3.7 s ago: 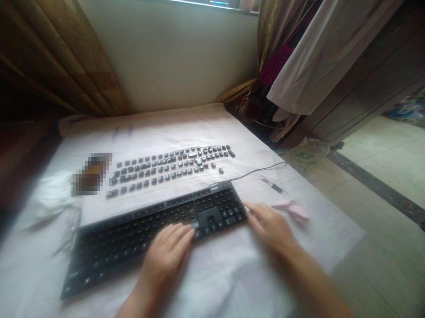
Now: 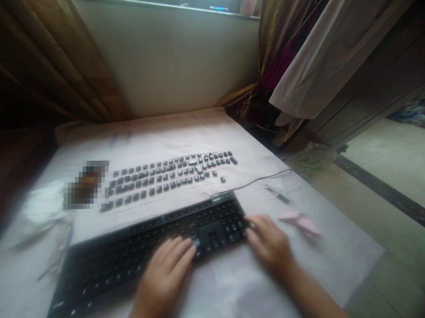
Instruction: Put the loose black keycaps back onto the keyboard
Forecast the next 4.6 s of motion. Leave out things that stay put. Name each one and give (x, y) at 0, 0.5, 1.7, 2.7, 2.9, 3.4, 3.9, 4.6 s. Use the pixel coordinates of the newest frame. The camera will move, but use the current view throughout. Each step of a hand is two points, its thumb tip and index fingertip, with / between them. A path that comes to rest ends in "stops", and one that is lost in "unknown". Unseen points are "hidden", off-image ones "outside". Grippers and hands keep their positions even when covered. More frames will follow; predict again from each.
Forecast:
wire keycap puller with black handle: (282, 198) (282, 198) (282, 198) (282, 198) (282, 198) (279, 189) (276, 179) (219, 263)
left hand: (183, 264)/(194, 249) (183, 266)/(193, 251) (185, 264)/(191, 248) (190, 264)/(193, 245) (190, 264)/(193, 245) (190, 264)/(193, 245) (189, 264)/(193, 245) (200, 264)/(201, 257)
right hand: (251, 228)/(245, 220) (251, 229)/(243, 220) (256, 223)/(248, 220) (228, 231)/(227, 231) (229, 232)/(227, 230) (265, 193)/(263, 192) (267, 182)/(266, 176) (218, 254)/(201, 242)

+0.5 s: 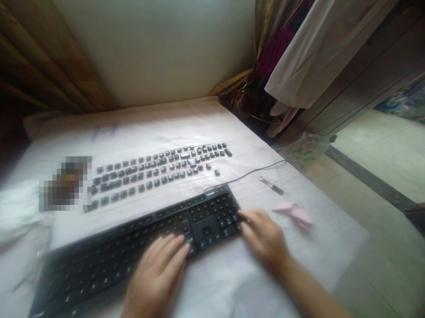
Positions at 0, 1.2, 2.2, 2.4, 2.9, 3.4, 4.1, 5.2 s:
wire keycap puller with black handle: (277, 190) (277, 190) (277, 190) (277, 190) (274, 181) (271, 171) (213, 260) (239, 221)
left hand: (176, 264)/(187, 248) (178, 262)/(184, 245) (183, 261)/(186, 242) (183, 261)/(186, 242) (183, 261)/(186, 242) (183, 261)/(187, 241) (192, 264)/(194, 255) (195, 256)/(199, 239)
right hand: (246, 222)/(238, 213) (251, 216)/(243, 213) (223, 226)/(221, 225) (223, 226)/(221, 224) (259, 185)/(258, 183) (262, 174)/(261, 167) (212, 252)/(194, 239) (229, 220)/(225, 221)

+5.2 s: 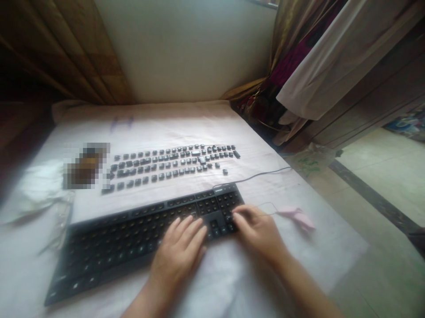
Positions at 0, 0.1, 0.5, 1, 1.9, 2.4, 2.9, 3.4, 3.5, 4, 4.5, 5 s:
wire keycap puller with black handle: (246, 215) (244, 214) (244, 214) (261, 209) (272, 209) (272, 198) (266, 200) stops
left hand: (202, 242)/(206, 227) (202, 242)/(207, 227) (202, 242)/(207, 227) (201, 241)/(206, 227) (212, 227)/(214, 221) (209, 225)/(214, 218) (208, 225)/(214, 220) (198, 234)/(204, 229) (197, 235)/(204, 230) (194, 238)/(202, 232) stops
right hand: (237, 213)/(232, 214) (235, 214)/(231, 214) (236, 212)/(232, 213) (248, 207)/(242, 208) (255, 204)/(252, 203) (263, 198)/(266, 192) (241, 219)/(230, 212) (218, 234)/(210, 225) (217, 233)/(210, 225) (215, 235)/(209, 224) (216, 237)/(210, 224) (243, 224)/(236, 213)

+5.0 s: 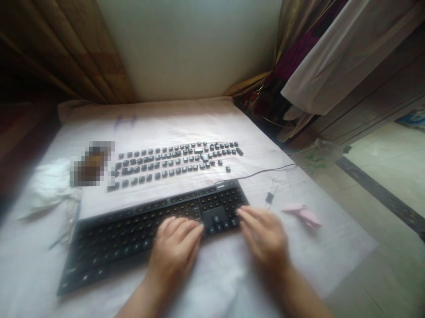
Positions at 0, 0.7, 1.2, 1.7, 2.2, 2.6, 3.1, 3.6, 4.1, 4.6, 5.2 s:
wire keycap puller with black handle: (270, 198) (266, 197) (283, 204) (260, 212) (255, 212) (267, 201) (245, 211) (248, 207) (260, 204) (243, 214) (238, 218)
left hand: (198, 235)/(205, 229) (198, 235)/(205, 228) (199, 234)/(206, 228) (198, 234)/(205, 228) (213, 239)/(219, 223) (209, 237)/(218, 223) (214, 237)/(223, 224) (225, 232)/(231, 219) (222, 235)/(227, 221) (216, 240)/(224, 229) (224, 239)/(230, 224)
right hand: (246, 221)/(239, 210) (271, 205)/(269, 198) (264, 200)/(260, 201) (243, 212)/(239, 214) (241, 210)/(235, 212) (249, 204)/(243, 206) (236, 213)/(231, 215) (238, 209)/(232, 212) (253, 203)/(245, 202) (241, 218)/(236, 214) (237, 219)/(230, 218)

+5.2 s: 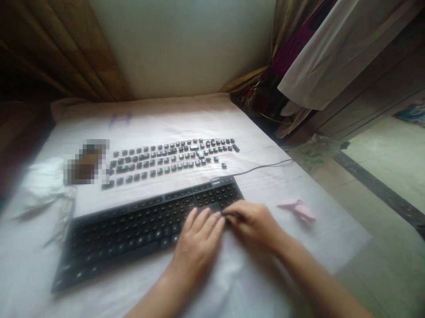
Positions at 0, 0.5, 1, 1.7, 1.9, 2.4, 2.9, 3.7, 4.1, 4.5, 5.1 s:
wire keycap puller with black handle: (233, 215) (236, 229) (236, 228) (236, 234) (236, 234) (274, 206) (271, 208) (265, 207) (254, 206) (245, 212) (243, 208)
right hand: (232, 216)/(225, 215) (236, 217)/(225, 214) (237, 220)/(224, 214) (238, 222)/(224, 215) (236, 221)/(223, 215) (283, 198)/(257, 197) (254, 202)/(252, 202) (253, 204)/(248, 200) (242, 205)/(237, 203) (235, 212)/(227, 213) (232, 209)/(226, 212)

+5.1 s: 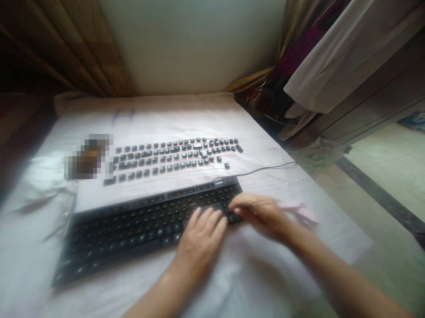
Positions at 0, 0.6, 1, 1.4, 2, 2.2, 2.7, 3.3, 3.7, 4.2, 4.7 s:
wire keycap puller with black handle: (246, 208) (248, 205) (249, 209) (257, 213) (261, 197) stops
small black keycap: (232, 216) (220, 215) (223, 222) (225, 229) (221, 228) (224, 227) (231, 239) (229, 216) stops
left hand: (219, 234)/(226, 220) (224, 221)/(217, 208) (223, 227)/(225, 220) (225, 234)/(228, 229) (221, 232)/(225, 227) (225, 235)/(227, 232) (235, 242)/(232, 252) (206, 230)/(211, 227) (204, 233)/(212, 227) (208, 233)/(217, 226) (225, 233)/(229, 216)
right hand: (235, 209)/(228, 212) (237, 205)/(231, 208) (238, 208)/(231, 209) (246, 212)/(244, 210) (267, 202)/(263, 195) (247, 225)/(231, 221) (233, 244)/(224, 240) (230, 210)/(228, 212) (229, 209)/(227, 212) (227, 206)/(226, 209) (234, 211)/(225, 209)

